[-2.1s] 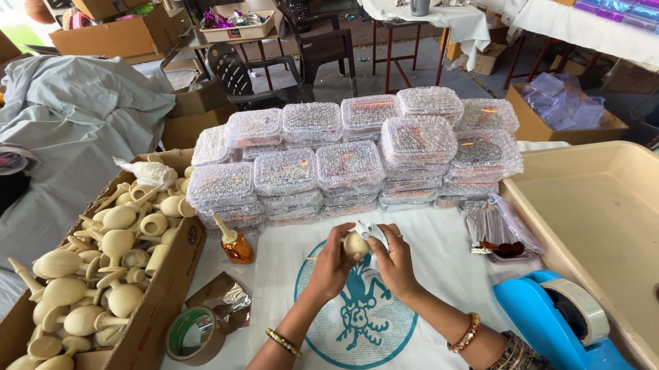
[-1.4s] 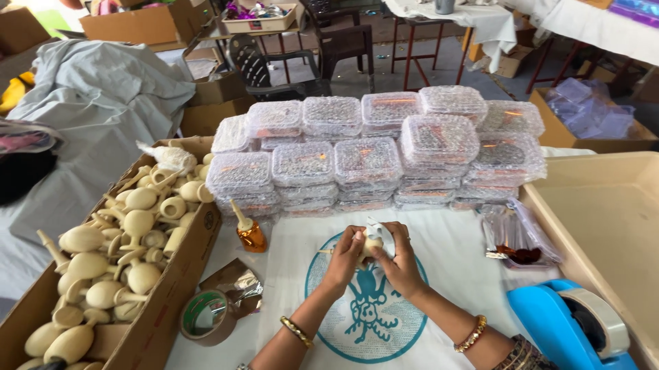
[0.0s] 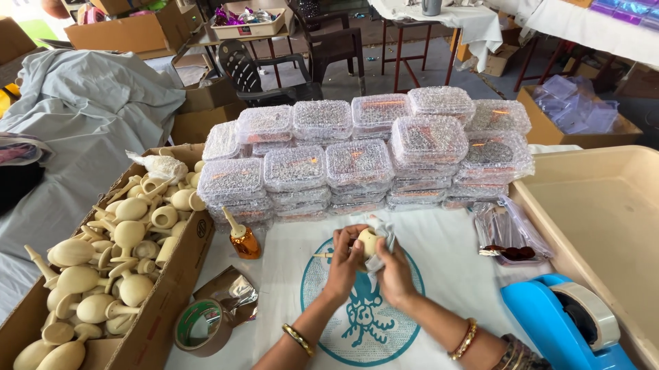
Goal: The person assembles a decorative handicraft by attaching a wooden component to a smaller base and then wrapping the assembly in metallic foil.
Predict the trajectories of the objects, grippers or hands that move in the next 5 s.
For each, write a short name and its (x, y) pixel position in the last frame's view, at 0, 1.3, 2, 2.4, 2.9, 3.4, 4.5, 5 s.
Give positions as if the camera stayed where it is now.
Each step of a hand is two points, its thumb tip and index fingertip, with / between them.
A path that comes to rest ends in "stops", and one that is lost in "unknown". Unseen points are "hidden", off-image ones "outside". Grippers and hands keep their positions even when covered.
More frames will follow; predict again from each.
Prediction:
small pale blue cloth: (381, 238) (384, 245) (385, 251) (381, 255) (378, 258) (385, 254) stops
left hand: (353, 235)/(365, 230) (366, 249)/(365, 234) (377, 259)/(368, 233) (358, 245)/(366, 230) (364, 246)/(364, 232) (367, 251)/(367, 233) (376, 255)/(369, 236) (377, 256)/(373, 237)
right hand: (387, 233)/(381, 226) (386, 236)/(364, 237) (395, 231)/(371, 234) (397, 231)/(371, 230) (395, 232)/(369, 234) (397, 230)/(371, 227) stops

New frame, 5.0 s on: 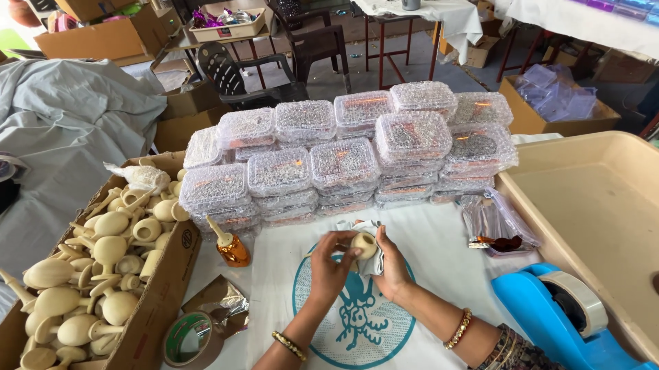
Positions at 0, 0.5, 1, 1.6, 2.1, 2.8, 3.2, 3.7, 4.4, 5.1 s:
small round wooden pot with foot: (364, 246) (363, 248) (366, 251) (367, 252) (367, 252) (367, 256) (346, 246) (347, 244) (345, 249) (342, 252)
small pale blue cloth: (374, 256) (374, 258) (378, 256) (379, 256) (380, 255) (365, 230) (347, 228) (358, 242) (365, 243) (359, 248)
left hand: (365, 256)/(359, 236) (363, 259)/(359, 236) (370, 262)/(360, 236) (369, 264)/(361, 237) (365, 265)/(363, 238) (374, 272)/(370, 242) (357, 251)/(348, 231) (353, 255)/(342, 230) (351, 245)/(345, 234) (336, 236)/(349, 242)
right hand: (385, 226)/(356, 227) (384, 228)/(356, 230) (384, 226)/(355, 226) (386, 227)/(358, 230) (387, 228)/(359, 226) (382, 226)/(359, 224) (362, 240)/(351, 228) (357, 240)/(349, 229) (374, 246)/(352, 235) (342, 271)/(342, 237)

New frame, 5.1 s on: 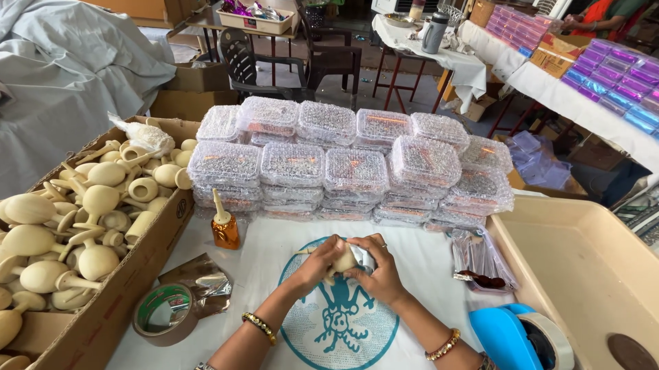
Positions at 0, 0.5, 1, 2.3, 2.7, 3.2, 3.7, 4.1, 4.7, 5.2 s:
small round wooden pot with foot: (344, 258) (349, 254) (363, 258) (350, 249) stops
thin wooden stick with knob: (306, 252) (306, 252) (306, 252) (324, 226) (318, 218) (390, 263) (391, 266) (387, 269) stops
small pale blue cloth: (362, 257) (359, 244) (374, 248) (367, 254) (387, 228) (411, 246) (408, 247) stops
left hand: (341, 242)/(350, 251) (358, 265)/(349, 243) (361, 260)/(364, 242) (321, 258)/(332, 236) (308, 240)/(313, 226) (380, 275)/(379, 265) (384, 276)/(383, 275) (380, 275)/(378, 281) (386, 281)/(380, 286) (384, 280)/(379, 288)
right hand: (341, 276)/(348, 243) (364, 249)/(359, 231) (371, 247)/(364, 231) (362, 271)/(359, 248) (396, 252)/(380, 230) (412, 239)/(399, 228) (410, 237)/(400, 230) (410, 240)/(401, 233) (413, 237)/(403, 228) (413, 236)/(399, 246)

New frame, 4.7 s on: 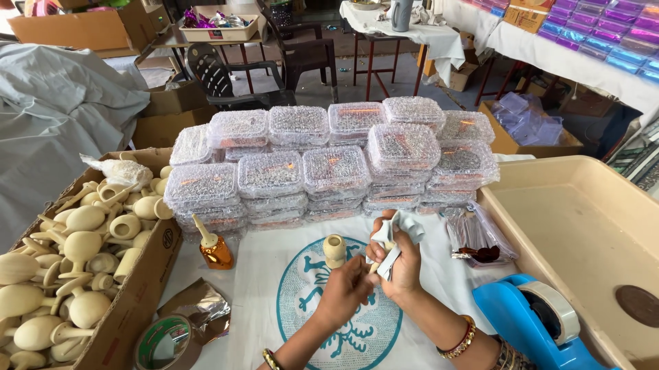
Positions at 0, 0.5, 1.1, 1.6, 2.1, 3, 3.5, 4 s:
thin wooden stick with knob: (375, 265) (376, 266) (374, 270) (373, 267) (372, 268) (373, 266) (377, 256) (359, 234)
small pale blue cloth: (395, 238) (393, 241) (395, 242) (395, 242) (395, 244) (394, 242) (389, 238) (367, 232)
left hand: (376, 274)/(371, 280) (374, 273)/(370, 282) (374, 274)/(367, 282) (374, 273)/(366, 280) (371, 270)/(370, 282) (372, 269)/(369, 281) (364, 263)/(369, 282) (348, 253)/(347, 254)
right hand: (396, 227)/(384, 219) (397, 225)/(384, 237) (400, 223)/(388, 236) (400, 223)/(387, 236) (399, 225)/(387, 237) (396, 225)/(386, 237) (399, 224)/(378, 229) (359, 242)/(356, 226)

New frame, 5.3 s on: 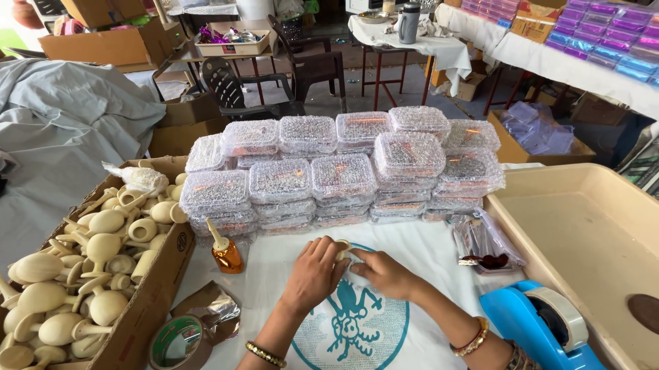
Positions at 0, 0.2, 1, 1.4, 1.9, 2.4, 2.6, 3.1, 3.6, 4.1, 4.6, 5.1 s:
thin wooden stick with knob: (343, 247) (339, 248) (340, 249) (340, 251) (340, 249) (305, 231) (301, 233) (310, 262) (310, 255) stops
small pale blue cloth: (359, 253) hidden hidden hidden hidden (375, 238) (381, 246) (389, 244) stops
left hand: (344, 259)/(345, 246) (349, 254)/(340, 243) (346, 256)/(341, 244) (349, 256)/(345, 243) (351, 257)/(348, 239) (291, 227)/(296, 237) (299, 235)/(291, 241) (316, 279)/(293, 258) (192, 349)/(178, 337) (209, 362)/(198, 346) (326, 366)/(334, 337) (447, 253)/(448, 245)
right hand: (349, 268)/(338, 255) (355, 266)/(351, 251) (357, 264)/(356, 251) (358, 266)/(354, 251) (360, 264)/(356, 250) (374, 248)/(372, 238) (377, 264)/(375, 243) (380, 268)/(369, 244) (312, 313)/(303, 311) (252, 341)/(241, 328) (438, 232)/(428, 223) (486, 253)/(472, 229)

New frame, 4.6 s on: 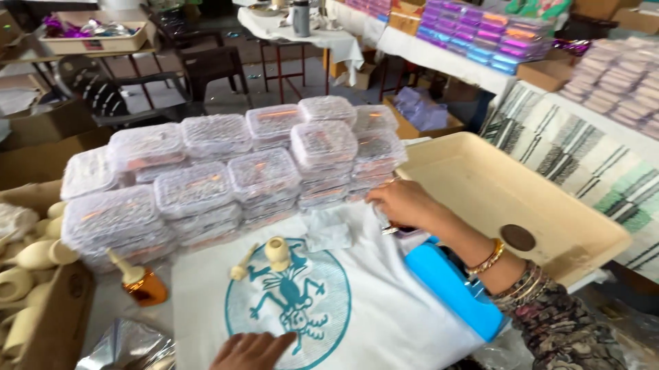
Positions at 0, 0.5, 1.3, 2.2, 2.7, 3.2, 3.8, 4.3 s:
silver metallic foil sheet: hidden hidden hidden (390, 207) (393, 214) (390, 197) (373, 191) (364, 202)
left hand: (282, 357)/(289, 327) (388, 230)/(388, 222) (392, 206)/(381, 205) (396, 211)/(385, 211) (387, 202)/(381, 205) (377, 199)/(375, 194) (351, 200)/(348, 188) (351, 204)/(352, 198)
right hand: (375, 210)/(367, 203) (421, 224)/(407, 205) (414, 230)/(406, 217) (416, 222)/(402, 199) (418, 226)/(401, 201) (423, 221)/(409, 213) (426, 219)/(414, 213) (426, 232)/(402, 205)

